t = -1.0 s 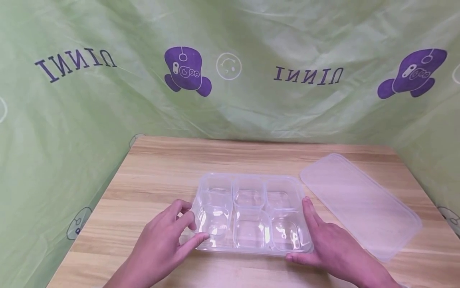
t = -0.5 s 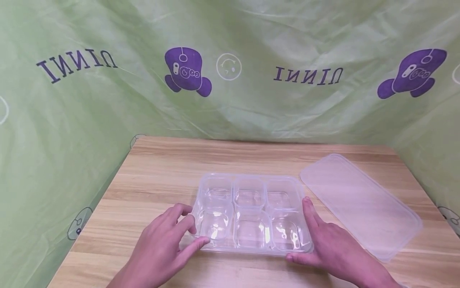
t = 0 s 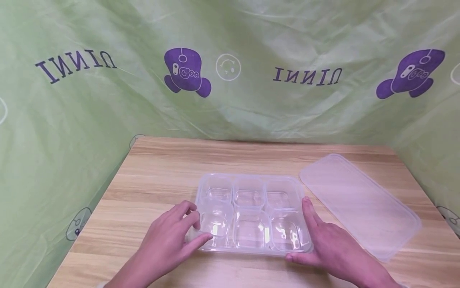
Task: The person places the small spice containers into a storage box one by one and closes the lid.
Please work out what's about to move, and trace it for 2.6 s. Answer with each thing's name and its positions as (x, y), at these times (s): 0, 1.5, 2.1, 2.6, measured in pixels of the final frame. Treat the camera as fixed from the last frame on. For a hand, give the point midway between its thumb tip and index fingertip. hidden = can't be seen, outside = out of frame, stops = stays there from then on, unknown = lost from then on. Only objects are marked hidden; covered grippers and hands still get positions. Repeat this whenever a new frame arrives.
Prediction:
left hand: (203, 237) (210, 233) (202, 224) (203, 223)
right hand: (297, 228) (297, 229) (297, 229) (312, 213)

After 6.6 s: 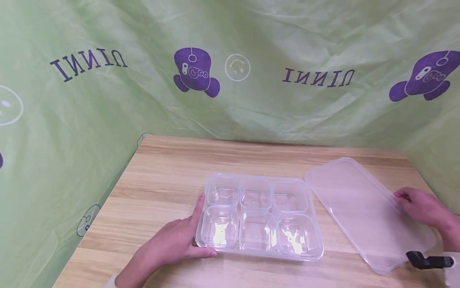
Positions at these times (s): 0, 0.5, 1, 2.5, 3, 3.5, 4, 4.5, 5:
translucent rectangular box lid: (369, 211) (371, 207) (372, 204) (374, 194) (362, 195) (335, 199) (310, 206) (297, 208) (292, 216)
left hand: (209, 223) (209, 223) (209, 223) (205, 222) (206, 198) (221, 186) (227, 181) (235, 179) (235, 185)
right hand: (401, 199) (403, 198) (403, 192) (405, 179) (390, 173) (363, 172) (331, 174) (317, 174) (309, 179)

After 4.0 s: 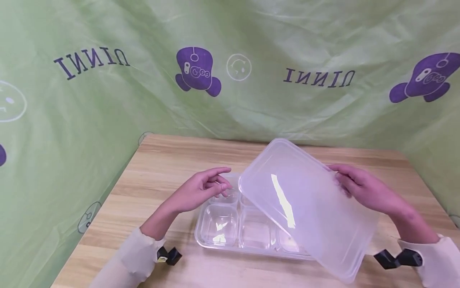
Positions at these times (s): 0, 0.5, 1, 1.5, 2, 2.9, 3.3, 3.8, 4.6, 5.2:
translucent rectangular box lid: (310, 206) (296, 207) (291, 215) (286, 214) (274, 199) (269, 174) (267, 168) (266, 156) (268, 151) (266, 180)
left hand: (228, 179) (235, 178) (235, 184) (230, 180) (214, 176) (212, 169) (213, 164) (209, 160) (205, 158) (203, 176)
right hand: (331, 174) (316, 173) (309, 179) (315, 182) (328, 173) (325, 168) (325, 162) (323, 153) (327, 158) (331, 186)

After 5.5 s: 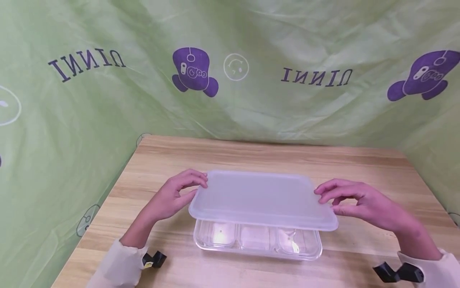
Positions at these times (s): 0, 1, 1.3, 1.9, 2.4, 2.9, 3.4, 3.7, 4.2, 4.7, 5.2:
translucent rectangular box lid: (262, 198) (259, 213) stops
left hand: (202, 191) (199, 207) (198, 208) (212, 173) (210, 172) (214, 171) (215, 172) (215, 173) (214, 172) stops
right hand: (329, 209) (322, 231) (322, 236) (315, 184) (306, 183) (298, 178) (291, 178) (293, 176) (295, 176) (295, 172) (290, 171)

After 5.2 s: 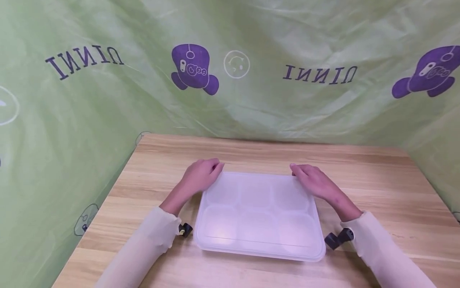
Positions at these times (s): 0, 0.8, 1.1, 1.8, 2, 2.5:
left hand: (217, 170) (215, 170) (216, 168) (221, 183) (220, 191) (219, 202)
right hand: (292, 171) (297, 173) (299, 173) (299, 187) (300, 192) (298, 206)

